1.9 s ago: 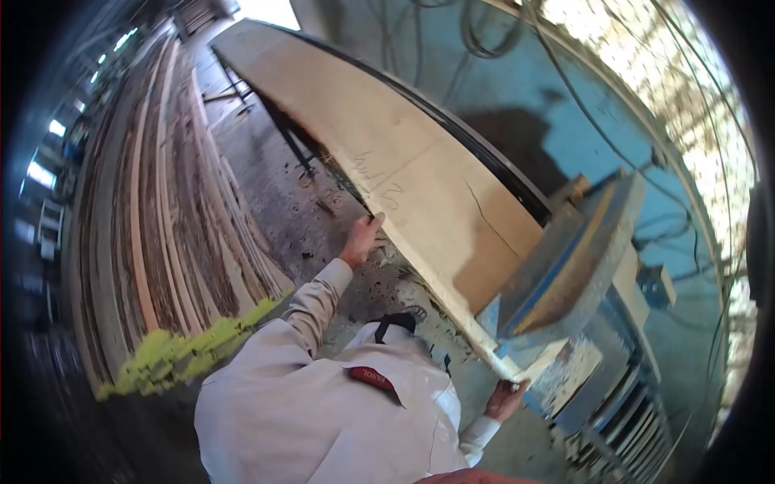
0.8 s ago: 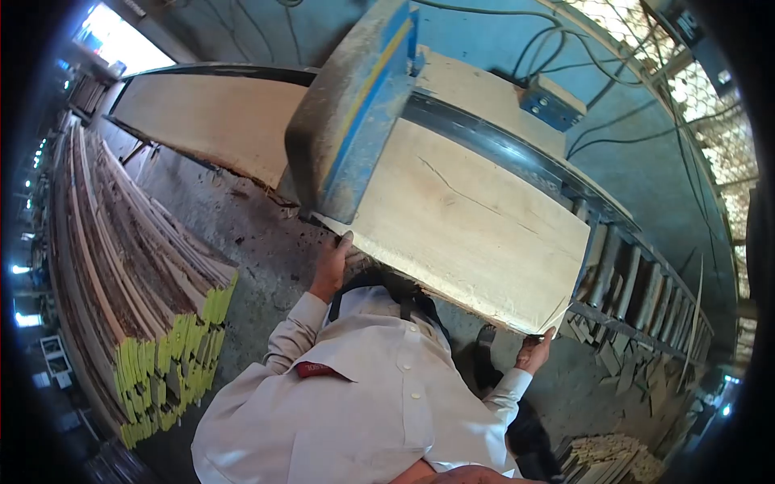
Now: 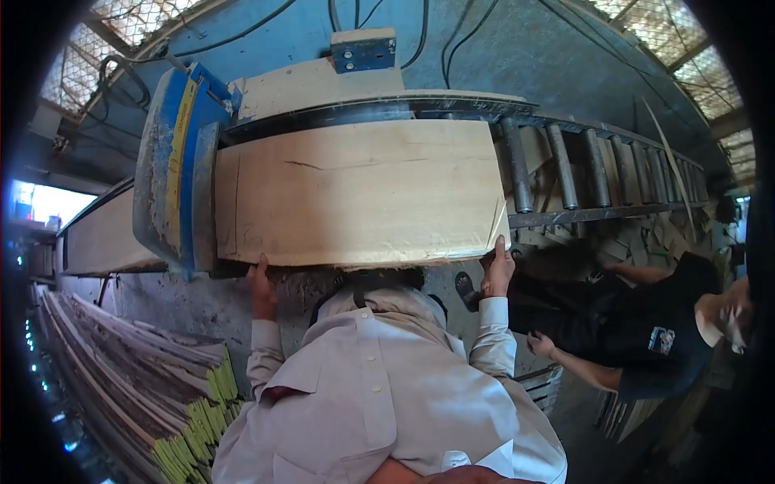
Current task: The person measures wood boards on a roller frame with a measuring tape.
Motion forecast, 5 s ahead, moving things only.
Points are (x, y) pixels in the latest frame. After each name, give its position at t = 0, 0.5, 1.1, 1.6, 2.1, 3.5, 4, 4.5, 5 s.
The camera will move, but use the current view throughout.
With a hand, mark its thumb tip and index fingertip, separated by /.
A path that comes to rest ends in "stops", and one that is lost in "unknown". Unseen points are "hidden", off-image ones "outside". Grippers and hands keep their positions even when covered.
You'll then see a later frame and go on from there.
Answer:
long pale wooden board: (303, 197) (298, 203) (337, 195) (344, 190) (352, 184) (336, 185) (317, 194) (310, 192) (297, 198)
left hand: (263, 256)/(266, 250) (272, 247)/(282, 258) (291, 244)/(300, 246) (289, 246)/(296, 243) (289, 244)/(294, 245) (295, 241)/(304, 238) (293, 241)/(304, 235) (296, 241)/(308, 239) (294, 241)/(308, 246)
right hand: (504, 240)/(496, 239) (484, 226)/(476, 231) (487, 226)/(479, 228) (484, 231)/(478, 228) (486, 227)/(478, 231) (515, 209)/(527, 207) (494, 202)/(496, 195) (494, 202)/(497, 192) (489, 196)/(496, 187)

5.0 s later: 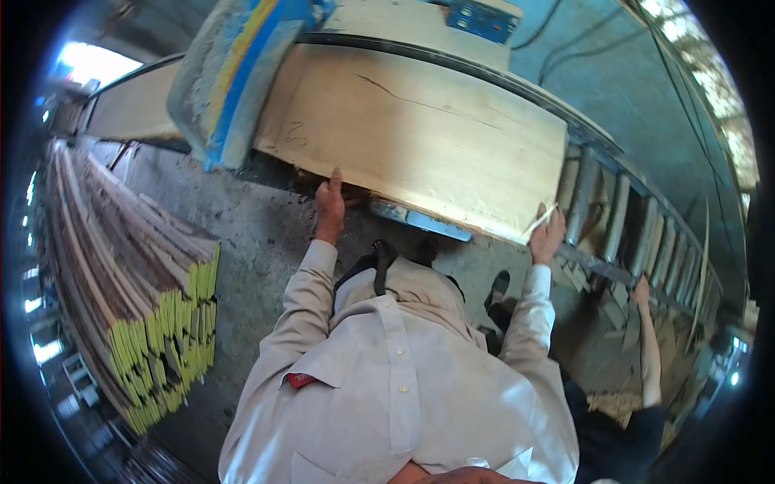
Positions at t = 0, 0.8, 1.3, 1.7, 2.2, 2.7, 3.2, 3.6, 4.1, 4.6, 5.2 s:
long pale wooden board: (357, 127) (371, 120) (375, 122) (341, 119) (340, 122) (345, 121) (346, 122) (370, 120) (394, 128) (413, 134) (132, 132)
left hand: (336, 169)/(348, 179) (337, 170)/(348, 184) (340, 171)/(350, 176) (340, 174)/(350, 183) (340, 177)/(353, 187) (337, 177)/(357, 196) (338, 177)/(356, 195) (346, 175)/(361, 194) (349, 176)/(361, 188) (351, 178)/(356, 187) (361, 174)/(359, 169)
right hand: (544, 211)/(553, 205) (549, 202)/(548, 208) (548, 201)/(548, 208) (544, 206)/(547, 200) (548, 203)/(552, 196) (547, 203)/(555, 196) (548, 203)/(551, 199) (549, 208)/(551, 204) (550, 205)/(550, 210) (548, 214)/(550, 210) (507, 277)/(505, 272)

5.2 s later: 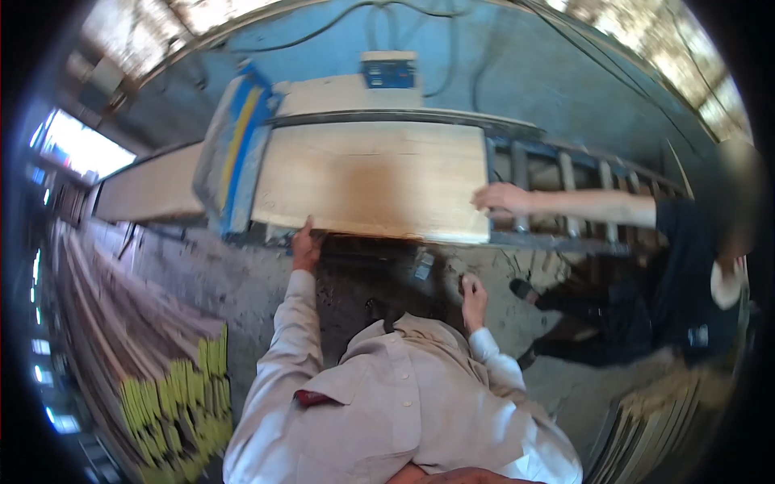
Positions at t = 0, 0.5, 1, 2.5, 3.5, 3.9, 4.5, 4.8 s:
long pale wooden board: (155, 188) (155, 188) (155, 188) (155, 188) (137, 200) (132, 201) (144, 200) (161, 194)
short cracked wooden board piece: (373, 181) (360, 205) (367, 214) (493, 222) (559, 241) hidden hidden hidden
left hand: (316, 220)/(316, 218) (334, 256)/(339, 251) (346, 268)/(352, 263) (380, 284)/(383, 287) (205, 225)/(216, 221) (213, 214)/(217, 216) (236, 244)/(238, 241) (282, 257)/(284, 251)
right hand: (466, 279)/(465, 276) (443, 286)/(439, 283) (420, 254)/(410, 252) (560, 279)/(552, 275) (481, 313)/(469, 310) (428, 274)/(422, 275) (310, 253)/(311, 252) (312, 243)/(308, 246)

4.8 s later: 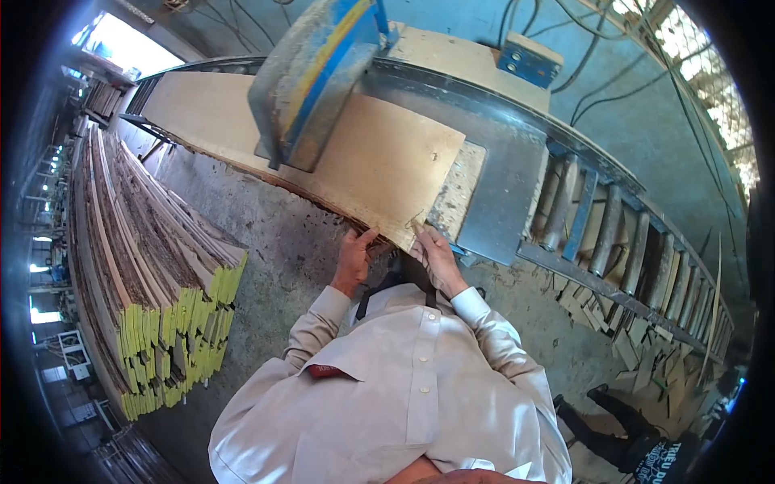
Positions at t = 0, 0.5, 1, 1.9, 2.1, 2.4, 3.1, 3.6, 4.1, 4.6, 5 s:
long pale wooden board: (248, 121) (514, 197) (619, 249) (609, 233) (601, 244) (628, 257) (678, 266) (652, 259) (651, 260) (682, 265) (680, 267)
left hand: (374, 229)/(375, 221) (513, 284)/(511, 280) (499, 262)/(502, 266) (569, 274)/(565, 272) (583, 278)/(572, 279) (598, 278)/(594, 287) (599, 277)/(592, 274) (616, 279)/(613, 284) (618, 278)/(601, 288) (626, 280)/(611, 290) (624, 281)/(610, 288)
right hand: (421, 228)/(409, 226) (547, 273)/(538, 272) (622, 308)/(615, 315) (658, 305)/(649, 309) (657, 304)/(650, 308) (661, 298)/(655, 300) (673, 302)/(663, 310) (675, 300)/(667, 302) stops

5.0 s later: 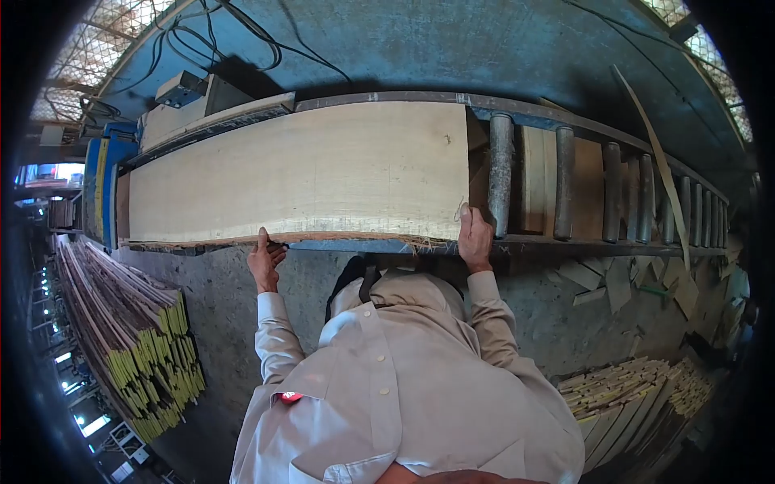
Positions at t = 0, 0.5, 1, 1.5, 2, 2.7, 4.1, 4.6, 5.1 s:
long pale wooden board: (285, 175) (276, 179) (251, 173) (231, 174) (218, 160) (175, 183) stops
left hand: (262, 229)/(272, 238) (264, 231)/(273, 238) (257, 234)/(272, 244) (260, 237)/(274, 248) (306, 322)/(312, 320) (295, 384)/(302, 387) (218, 379)/(223, 380) (221, 370)/(222, 367) (221, 370)/(223, 368)
right hand: (466, 208)/(465, 215) (474, 208)/(471, 214) (470, 207)/(472, 207) (473, 205)/(475, 199) (407, 236)/(420, 223) (174, 281)/(171, 274) (194, 343)/(197, 337) (207, 361)/(212, 358) (204, 359)/(208, 355)

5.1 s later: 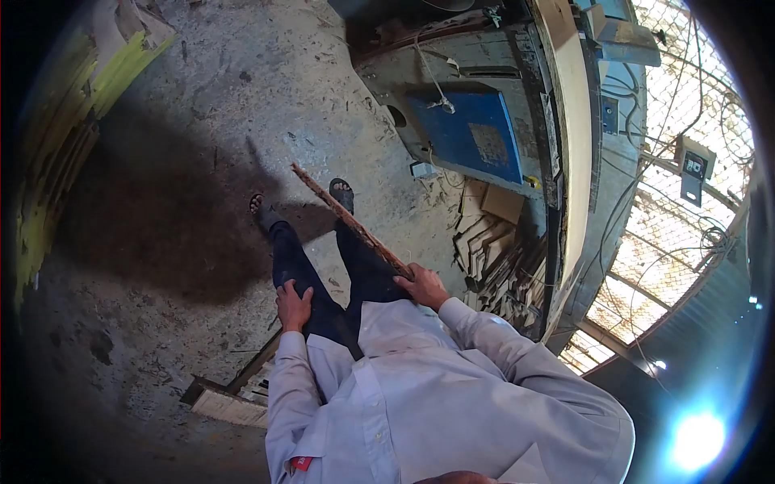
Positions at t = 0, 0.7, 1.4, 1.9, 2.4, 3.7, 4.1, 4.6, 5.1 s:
long pale wooden board: (579, 133) (579, 133) (579, 133) (579, 133) (579, 133) (569, 152) (575, 145) (571, 187) (548, 186)
thin brown wooden stick: (354, 223) (353, 214) (462, 230) (488, 204) outside hidden hidden hidden hidden
left hand: (309, 290)/(291, 280) (331, 264)/(323, 265) (457, 243)/(449, 244) (489, 239)/(474, 243) (403, 13)/(389, 4) (576, 130)/(579, 117) (585, 128)/(590, 117) (581, 128)/(585, 115) (578, 173)/(579, 158)
right hand: (396, 279)/(408, 275) (406, 285)/(409, 276) (465, 290)/(465, 279) (481, 271)/(481, 256) (502, 245)/(498, 239) (575, 216)/(575, 227) (577, 215)/(579, 225) (580, 222)/(581, 231) (573, 266)/(576, 269)

